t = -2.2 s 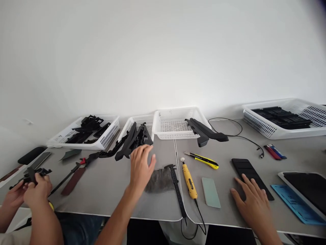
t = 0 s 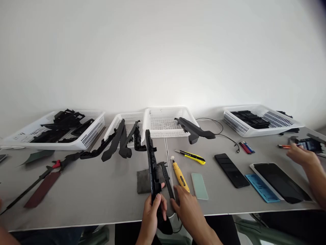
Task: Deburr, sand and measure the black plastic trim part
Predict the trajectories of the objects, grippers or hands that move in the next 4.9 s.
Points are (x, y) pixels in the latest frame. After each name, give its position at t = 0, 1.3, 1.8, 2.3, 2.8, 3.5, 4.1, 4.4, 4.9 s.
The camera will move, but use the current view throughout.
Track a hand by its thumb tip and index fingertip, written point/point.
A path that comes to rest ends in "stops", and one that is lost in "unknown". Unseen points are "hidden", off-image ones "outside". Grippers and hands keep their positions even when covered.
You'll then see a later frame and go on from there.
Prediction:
long black plastic trim part: (154, 180) (164, 161) (163, 162) (165, 171) stops
black caliper: (169, 183) (174, 157) (176, 149) (180, 147) (179, 147) (177, 148) stops
left hand: (160, 192)/(165, 184) (164, 150)/(168, 157) (162, 151)/(171, 163) (171, 164)/(165, 147) (165, 152)/(170, 156) (164, 154)/(169, 159) stops
right hand: (175, 198)/(172, 190) (178, 161)/(174, 156) (181, 152)/(176, 145) (183, 150)/(180, 144) (183, 149)/(180, 144) (181, 151)/(176, 144) stops

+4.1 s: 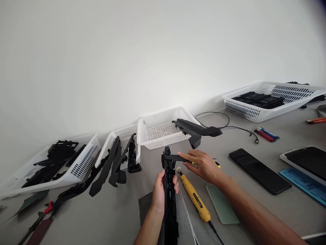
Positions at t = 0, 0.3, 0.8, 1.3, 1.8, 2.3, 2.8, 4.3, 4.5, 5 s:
long black plastic trim part: (170, 195) (169, 195) (170, 195) (166, 200) (167, 202) (167, 202) (167, 202) (160, 169) (166, 176) (160, 173)
black caliper: (180, 159) (180, 158) (181, 159) (174, 174) (173, 176) (173, 176) (173, 176) (177, 172) (180, 163) (173, 177)
left hand: (167, 169)/(171, 176) (166, 169)/(171, 178) (167, 169)/(172, 176) (156, 166)/(161, 161) (155, 165)/(160, 160) (155, 165)/(161, 161) (155, 164)/(161, 161) (153, 164)/(160, 156) (159, 165)/(166, 157) (146, 163)/(164, 158)
right hand: (185, 161)/(177, 153) (185, 161)/(177, 153) (186, 160)/(179, 154) (183, 174)/(175, 172) (182, 176)/(173, 174) (181, 176)/(171, 173) (182, 177)/(171, 173) (183, 177)/(176, 173) (183, 167)/(179, 163) (182, 177)/(175, 175)

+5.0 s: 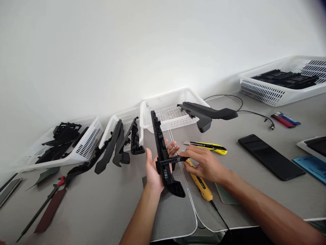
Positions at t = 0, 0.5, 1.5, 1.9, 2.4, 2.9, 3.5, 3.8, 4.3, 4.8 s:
long black plastic trim part: (163, 155) (164, 156) (163, 157) (162, 157) (162, 156) (162, 156) (157, 150) (158, 150) (160, 150) (160, 150)
black caliper: (177, 159) (178, 159) (177, 159) (176, 159) (176, 160) (176, 160) (186, 141) (185, 144) (183, 154) (181, 170)
pale green sanding pad: (227, 193) (227, 193) (227, 193) (227, 193) (227, 193) (227, 193) (229, 193) (232, 203) stops
left hand: (148, 145)/(167, 141) (148, 146)/(168, 141) (157, 149)/(166, 143) (156, 148)/(164, 141) (157, 146)/(164, 139) (156, 147)/(164, 139) (154, 146)/(161, 143) (158, 146)/(162, 143) (161, 147)/(165, 142) (163, 147)/(166, 144)
right hand: (186, 160)/(178, 158) (185, 160)/(178, 158) (183, 161)/(175, 156) (183, 161)/(175, 157) (183, 162)/(174, 157) (183, 162)/(174, 158) (188, 150)/(187, 142) (185, 149)/(184, 132) (181, 159)/(175, 156) (178, 165)/(172, 159)

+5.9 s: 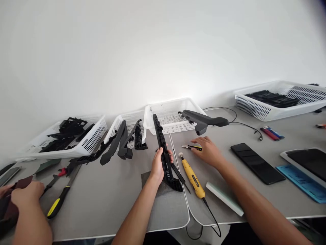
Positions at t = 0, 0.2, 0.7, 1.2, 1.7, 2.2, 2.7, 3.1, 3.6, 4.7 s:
long black plastic trim part: (164, 153) (164, 153) (167, 159) (178, 166) (184, 177) (180, 178) (177, 177) (176, 176) (179, 177) (181, 177)
yellow and black utility knife: (198, 148) (197, 147) (190, 144) (196, 137) (200, 141) (201, 142) hidden hidden hidden (198, 139)
left hand: (163, 146)/(167, 146) (163, 145)/(169, 149) (163, 145)/(173, 154) (177, 154)/(185, 154) (186, 162)/(186, 152) (182, 162)/(175, 146) (178, 163)/(180, 151) (176, 162)/(181, 152) (181, 163)/(178, 150) (184, 165)/(186, 154)
right hand: (193, 149)/(190, 145) (195, 149)/(195, 147) (185, 144)/(182, 146) (186, 144)/(187, 149) (180, 151)/(186, 156) (179, 154)/(188, 160) (181, 153)/(186, 162) (181, 153)/(185, 163) (183, 147)/(190, 159) (184, 145)/(191, 163)

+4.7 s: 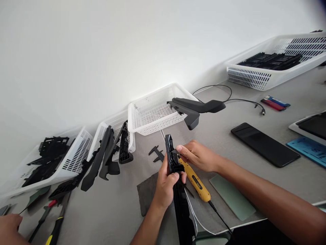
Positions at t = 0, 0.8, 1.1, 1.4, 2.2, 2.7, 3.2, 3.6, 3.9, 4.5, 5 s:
yellow and black utility knife: (184, 154) (193, 161) (193, 162) (190, 159) (192, 161) (189, 160) (192, 161) (192, 161) (190, 160) (192, 163) (192, 163)
left hand: (180, 172)/(181, 156) (184, 174)/(187, 167) (184, 175)/(186, 167) (183, 172)/(185, 162) (184, 177)/(188, 168) (183, 174)/(186, 161) (183, 179)/(187, 168) (182, 179)/(187, 166) (183, 175)/(186, 166) (181, 180)/(187, 169) (181, 179)/(188, 167)

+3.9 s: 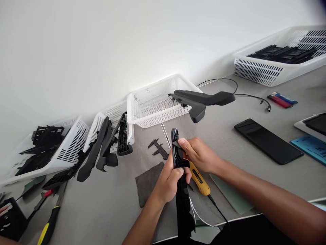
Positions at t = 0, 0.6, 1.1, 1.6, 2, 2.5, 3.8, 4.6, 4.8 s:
long black plastic trim part: (181, 184) (175, 186) (175, 186) (181, 184) (177, 186) (176, 185) (182, 184) (178, 186) (177, 187)

